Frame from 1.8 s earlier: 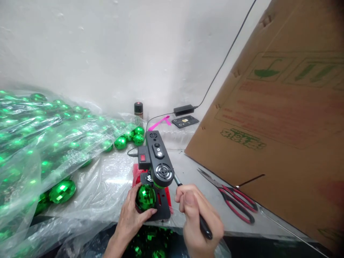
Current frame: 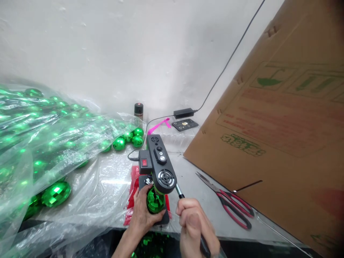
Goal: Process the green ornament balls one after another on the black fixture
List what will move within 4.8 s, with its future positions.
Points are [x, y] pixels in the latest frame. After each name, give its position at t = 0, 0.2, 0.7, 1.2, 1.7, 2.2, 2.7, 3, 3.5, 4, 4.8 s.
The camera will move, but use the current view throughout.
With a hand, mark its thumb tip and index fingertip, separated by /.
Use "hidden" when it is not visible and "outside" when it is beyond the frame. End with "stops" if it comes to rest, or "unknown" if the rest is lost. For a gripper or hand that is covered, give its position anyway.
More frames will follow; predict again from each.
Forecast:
green faceted ornament ball: [156, 200] [156, 201] [155, 200] [155, 199] [154, 199] [153, 199] [154, 200] [154, 200] [149, 248] hidden hidden
green faceted ornament ball: [56, 193] [56, 193] [56, 193] [56, 193] [56, 193] [56, 193] [56, 193] [56, 193] [56, 193] [68, 187] [134, 197]
metal drill press lever with black grip: [192, 221] [193, 221] [192, 221] [191, 220] [190, 220] [191, 220] [185, 223] [184, 223] [188, 214] [188, 213] [196, 218]
right hand: [190, 210]/[180, 230] [190, 210]/[180, 230] [191, 212]/[179, 230] [193, 214]/[178, 232] [190, 213]/[179, 232] [191, 212]/[179, 232] [187, 217]/[174, 232] [186, 216]/[175, 230] [185, 207]/[181, 229] [183, 207]/[180, 228] [190, 196]/[185, 223]

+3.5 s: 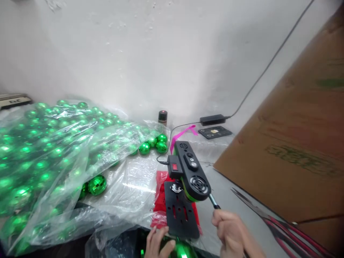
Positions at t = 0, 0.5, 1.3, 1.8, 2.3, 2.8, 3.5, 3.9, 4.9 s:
green faceted ornament ball: [97, 185] [104, 181] [162, 201] [179, 209] [179, 210] [177, 204] [182, 207] stops
metal drill press lever with black grip: [226, 226] [227, 227] [239, 230] [238, 232] [238, 233] [238, 233] [232, 235] [231, 237] [229, 237]
right hand: [223, 218]/[218, 242] [220, 219]/[217, 241] [229, 206]/[224, 233] [228, 209]/[225, 234] [228, 213]/[222, 236] [228, 213]/[218, 230] [227, 222]/[217, 242] [230, 228]/[215, 246] [229, 228]/[214, 243]

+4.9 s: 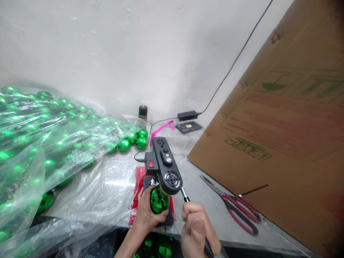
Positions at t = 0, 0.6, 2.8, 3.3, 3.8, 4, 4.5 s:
green faceted ornament ball: [124, 145] [124, 145] [125, 183] [130, 199] [146, 201] [153, 201] [155, 199]
left hand: [162, 209]/[154, 187] [162, 209]/[155, 187] [118, 172]/[126, 175] [124, 192]/[132, 192] [145, 195]/[142, 189] [154, 202]/[146, 188] [155, 207]/[150, 187]

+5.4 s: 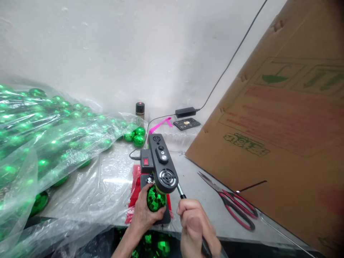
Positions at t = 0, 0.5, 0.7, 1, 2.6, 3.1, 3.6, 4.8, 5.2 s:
green faceted ornament ball: [156, 199] [157, 198] [157, 198] [157, 198] [153, 227] hidden hidden hidden hidden
green faceted ornament ball: hidden hidden hidden hidden hidden [84, 156] [119, 177] [156, 199] [157, 199]
metal drill press lever with black grip: [192, 220] [192, 219] [192, 220] [192, 220] [191, 211] hidden hidden [196, 218] [193, 219]
left hand: [160, 206]/[151, 184] [160, 207]/[151, 184] [160, 206]/[151, 184] [160, 205]/[151, 184] [150, 228]/[148, 214] [86, 155]/[80, 151] [117, 173]/[117, 171] [160, 207]/[151, 185] [160, 208]/[151, 185]
right hand: [191, 212]/[179, 227] [192, 214]/[179, 228] [191, 214]/[180, 229] [191, 213]/[180, 229] [188, 203]/[178, 220] unknown

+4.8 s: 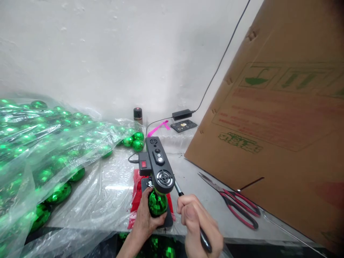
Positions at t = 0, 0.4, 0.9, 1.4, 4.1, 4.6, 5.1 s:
green faceted ornament ball: hidden hidden hidden hidden [81, 171] [112, 189] [143, 197]
left hand: [162, 212]/[152, 189] [162, 213]/[152, 189] [162, 212]/[152, 189] [161, 212]/[152, 189] [94, 166]/[88, 164] [102, 183]/[113, 182] [140, 195]/[139, 190]
right hand: [187, 205]/[180, 227] [187, 211]/[178, 227] stops

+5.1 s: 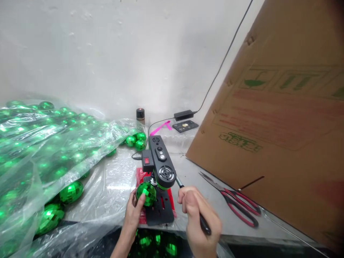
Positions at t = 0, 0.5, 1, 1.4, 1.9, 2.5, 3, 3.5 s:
green faceted ornament ball: [146, 194] [158, 198] [159, 200] stops
metal drill press lever with black grip: [193, 207] [194, 208] [192, 211] [191, 211] [191, 211] [191, 211] [190, 210] [186, 213]
left hand: [143, 191]/[142, 188] [160, 204]/[150, 187] [163, 209]/[153, 188] stops
right hand: [187, 193]/[182, 214] [187, 197]/[181, 214] [188, 203]/[181, 220] [188, 204]/[180, 221] [187, 206]/[177, 222] [188, 205]/[179, 222] [191, 203]/[181, 221] [185, 211]/[175, 223]

